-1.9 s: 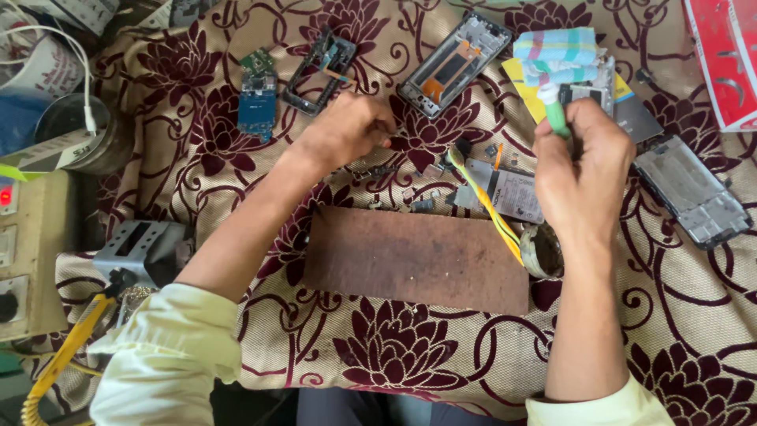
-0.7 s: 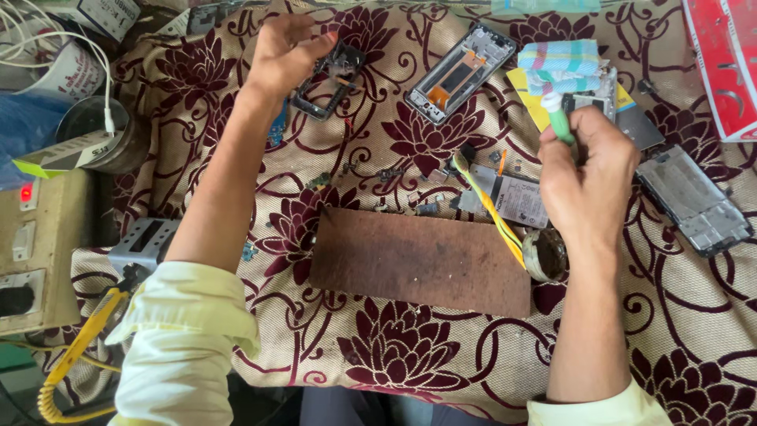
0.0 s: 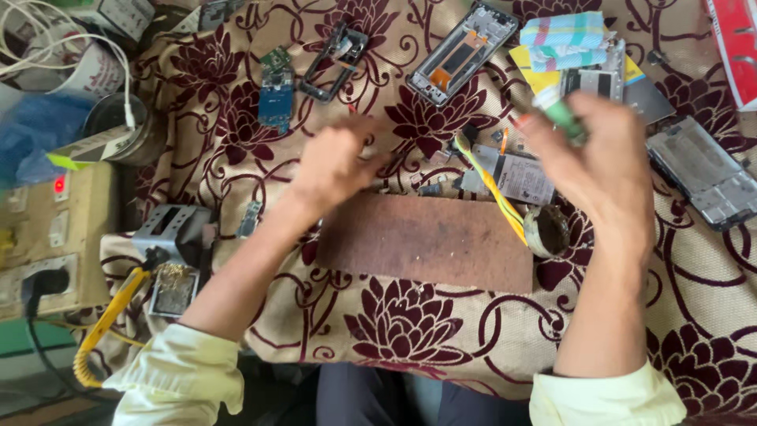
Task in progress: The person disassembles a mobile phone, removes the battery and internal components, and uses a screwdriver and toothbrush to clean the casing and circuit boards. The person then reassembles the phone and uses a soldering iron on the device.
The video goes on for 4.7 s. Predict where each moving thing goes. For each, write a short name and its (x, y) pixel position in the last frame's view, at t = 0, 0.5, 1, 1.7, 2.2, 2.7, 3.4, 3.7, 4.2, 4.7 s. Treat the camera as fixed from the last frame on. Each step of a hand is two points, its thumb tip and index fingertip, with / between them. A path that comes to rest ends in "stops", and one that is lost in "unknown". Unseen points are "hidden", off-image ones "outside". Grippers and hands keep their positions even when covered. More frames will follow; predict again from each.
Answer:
green-handled screwdriver: (563, 117) (558, 135) (608, 198) (640, 216) stops
yellow-green toothbrush: (493, 189) (537, 145) (595, 220) (591, 225) stops
phone screen assembly with gray metal back: (704, 173) (704, 173) (704, 173) (704, 173) (686, 152) (749, 105) outside (591, 95) (461, 151) (357, 180)
phone chassis with orange flex cable: (462, 53) (462, 53) (462, 53) (402, 117) (409, 117) (416, 114) stops
left hand: (382, 158)/(377, 122) (426, 208)/(418, 175) (445, 151)/(457, 140) (380, 169)/(364, 124) (415, 151)/(343, 87) (367, 206)/(343, 153) (408, 169)/(392, 146) (388, 149)/(396, 130) (418, 218)/(402, 152) (321, 183)/(312, 157)
right hand: (533, 125)/(542, 125) (535, 147)/(546, 140) (608, 222)/(614, 218) (639, 134)/(661, 121) (676, 173)/(741, 134) outside outside (576, 95)/(595, 52) (431, 176)/(422, 172) (641, 165)/(633, 143)

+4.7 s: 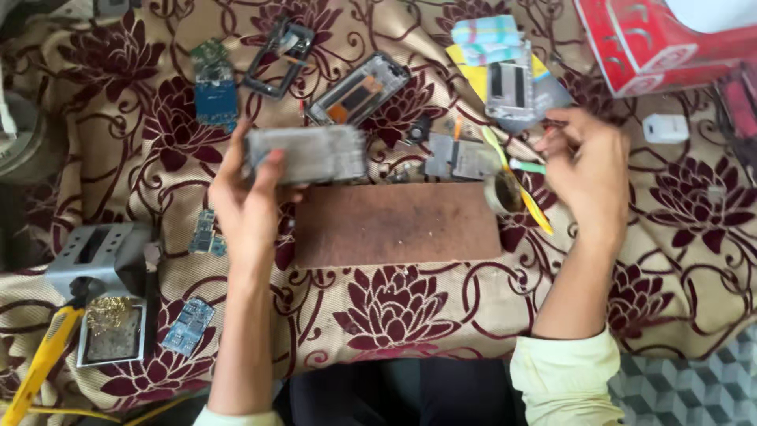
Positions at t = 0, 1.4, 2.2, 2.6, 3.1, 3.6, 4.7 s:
yellow-green toothbrush: (517, 183) (374, 266) (350, 280) (358, 275) (352, 249) (376, 242) (400, 251)
phone screen assembly with gray metal back: (305, 156) (315, 301) (304, 294) (298, 294) (295, 293) (307, 296) (290, 298)
left hand: (278, 153)/(260, 127) (337, 285)/(298, 225) (334, 273)/(298, 218) (337, 272)/(297, 222) (339, 272)/(300, 226) (341, 272)/(298, 220) (349, 272)/(286, 237)
right hand: (559, 128)/(552, 110) (382, 289)/(364, 256) (356, 309)/(343, 274) (362, 307)/(351, 285) (358, 288)/(351, 259) (381, 275)/(374, 254) (416, 292)/(403, 260)

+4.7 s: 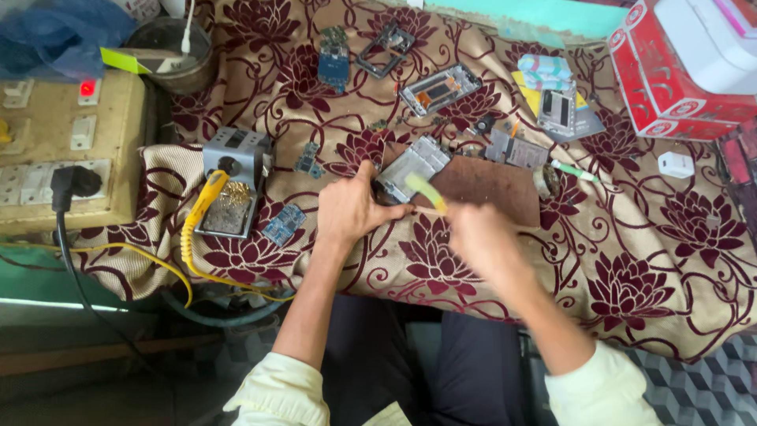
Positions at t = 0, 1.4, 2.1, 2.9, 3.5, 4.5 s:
yellow-green toothbrush: (446, 211) (439, 203) (446, 206) (420, 200) (419, 217) (419, 226)
left hand: (411, 212)/(365, 180) (422, 205)/(400, 188) (421, 207)/(400, 190) (415, 224)/(384, 166) (412, 219)/(385, 175) (413, 218)/(390, 173)
right hand: (461, 233)/(451, 213) (440, 229)/(443, 224) (446, 229)/(450, 217) (422, 219)/(415, 214) (419, 231)/(415, 225) (428, 246)/(422, 241)

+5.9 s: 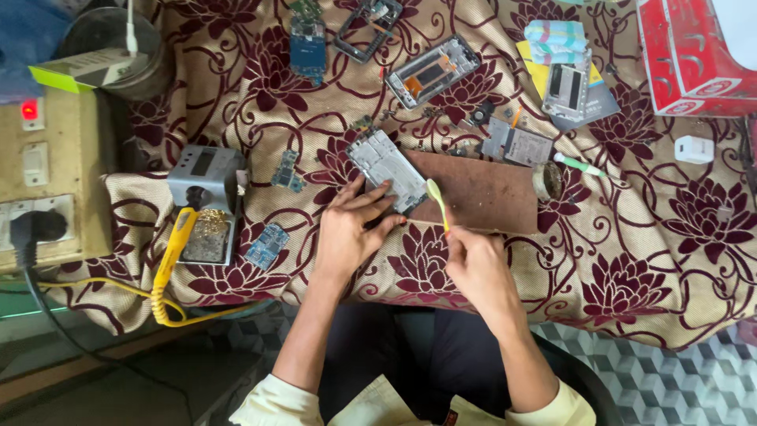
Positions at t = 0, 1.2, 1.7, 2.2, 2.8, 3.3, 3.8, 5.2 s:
green-handled screwdriver: (582, 166) (582, 166) (582, 166) (582, 166) (582, 166) (582, 166) (571, 167) (496, 255)
yellow-green toothbrush: (446, 224) (605, 205) (599, 189) (598, 190) (596, 190) (604, 187) (597, 181) (597, 181)
phone screen assembly with gray metal back: (388, 170) (412, 184) (407, 185) (406, 183) (402, 181) (406, 183) (430, 204) (427, 197)
left hand: (402, 225)/(392, 200) (409, 241)/(391, 187) (408, 245)/(403, 209) (402, 242)/(402, 210) (411, 245)/(390, 185) (412, 233)/(384, 183) (421, 257)/(403, 196) (433, 134)/(429, 142)
right hand: (451, 254)/(442, 247) (592, 231)/(607, 219) (592, 230)/(604, 211) (595, 233)/(603, 215) (592, 235)/(601, 217) (614, 229)/(623, 216) (595, 186)/(584, 163) (499, 258)/(501, 245)

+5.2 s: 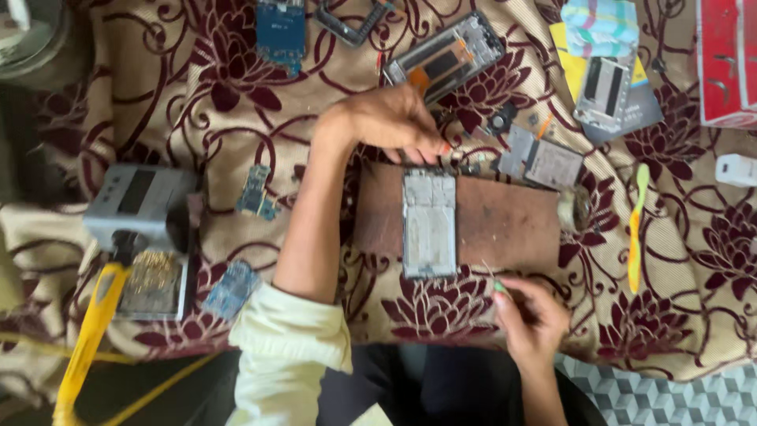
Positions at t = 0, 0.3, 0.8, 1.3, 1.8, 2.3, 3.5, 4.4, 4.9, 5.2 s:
green-handled screwdriver: (500, 289) (513, 298) (506, 290) (490, 297) (489, 297) (484, 299) (497, 291) (515, 279) stops
phone screen assembly with gray metal back: (429, 224) (431, 219) (424, 212) (434, 213) (434, 208) (443, 209) stops
left hand: (447, 140)/(438, 145) (440, 165)/(433, 154) (440, 164)/(442, 146) (431, 165)/(430, 151) (423, 155)/(438, 143) (428, 136)/(433, 133) (426, 134)/(428, 134) (423, 144)/(425, 136) (422, 145)/(421, 142) (430, 141)/(424, 141)
right hand: (501, 290)/(506, 274) (510, 300)/(515, 284) (509, 296)/(511, 280) (483, 289)/(485, 274) (478, 288)/(478, 270) (474, 288)/(472, 269) (485, 282)/(484, 262) (500, 270)/(497, 252) stops

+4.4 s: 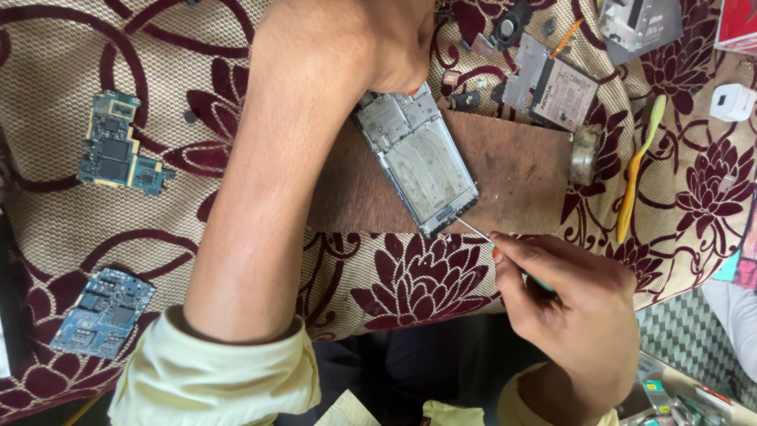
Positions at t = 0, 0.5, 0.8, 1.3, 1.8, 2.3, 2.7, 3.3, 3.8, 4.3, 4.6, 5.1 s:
green-handled screwdriver: (523, 266) (529, 267) (529, 266) (526, 266) (527, 259) (519, 230) (526, 225) (584, 58) (589, 106) (563, 111) (541, 107) (524, 101)
phone screen assembly with gray metal back: (415, 157) (417, 159) (417, 160) (417, 160) (420, 157) (432, 144) (437, 145) (429, 116) (395, 113) (402, 142) (404, 146) (417, 153)
left hand: (389, 60)/(390, 47) (385, 61)/(383, 56) (399, 55)/(387, 54) (418, 44)/(387, 52) (442, 46)/(393, 65) (465, 78)/(414, 44) (450, 56)/(426, 66) (419, 74)/(426, 31) (356, 77)/(363, 58) (351, 69)/(392, 53) (349, 59)/(374, 42) (358, 87)/(378, 56)
right hand: (505, 256)/(502, 231) (511, 260)/(506, 232) (511, 255)/(508, 229) (511, 256)/(506, 230) (507, 249)/(502, 222) (500, 223)/(503, 213) (509, 215)/(510, 199) (574, 65)/(574, 42) (554, 111)/(558, 96) (528, 131)/(535, 101) (500, 110)/(507, 91) (492, 98)/(504, 78)

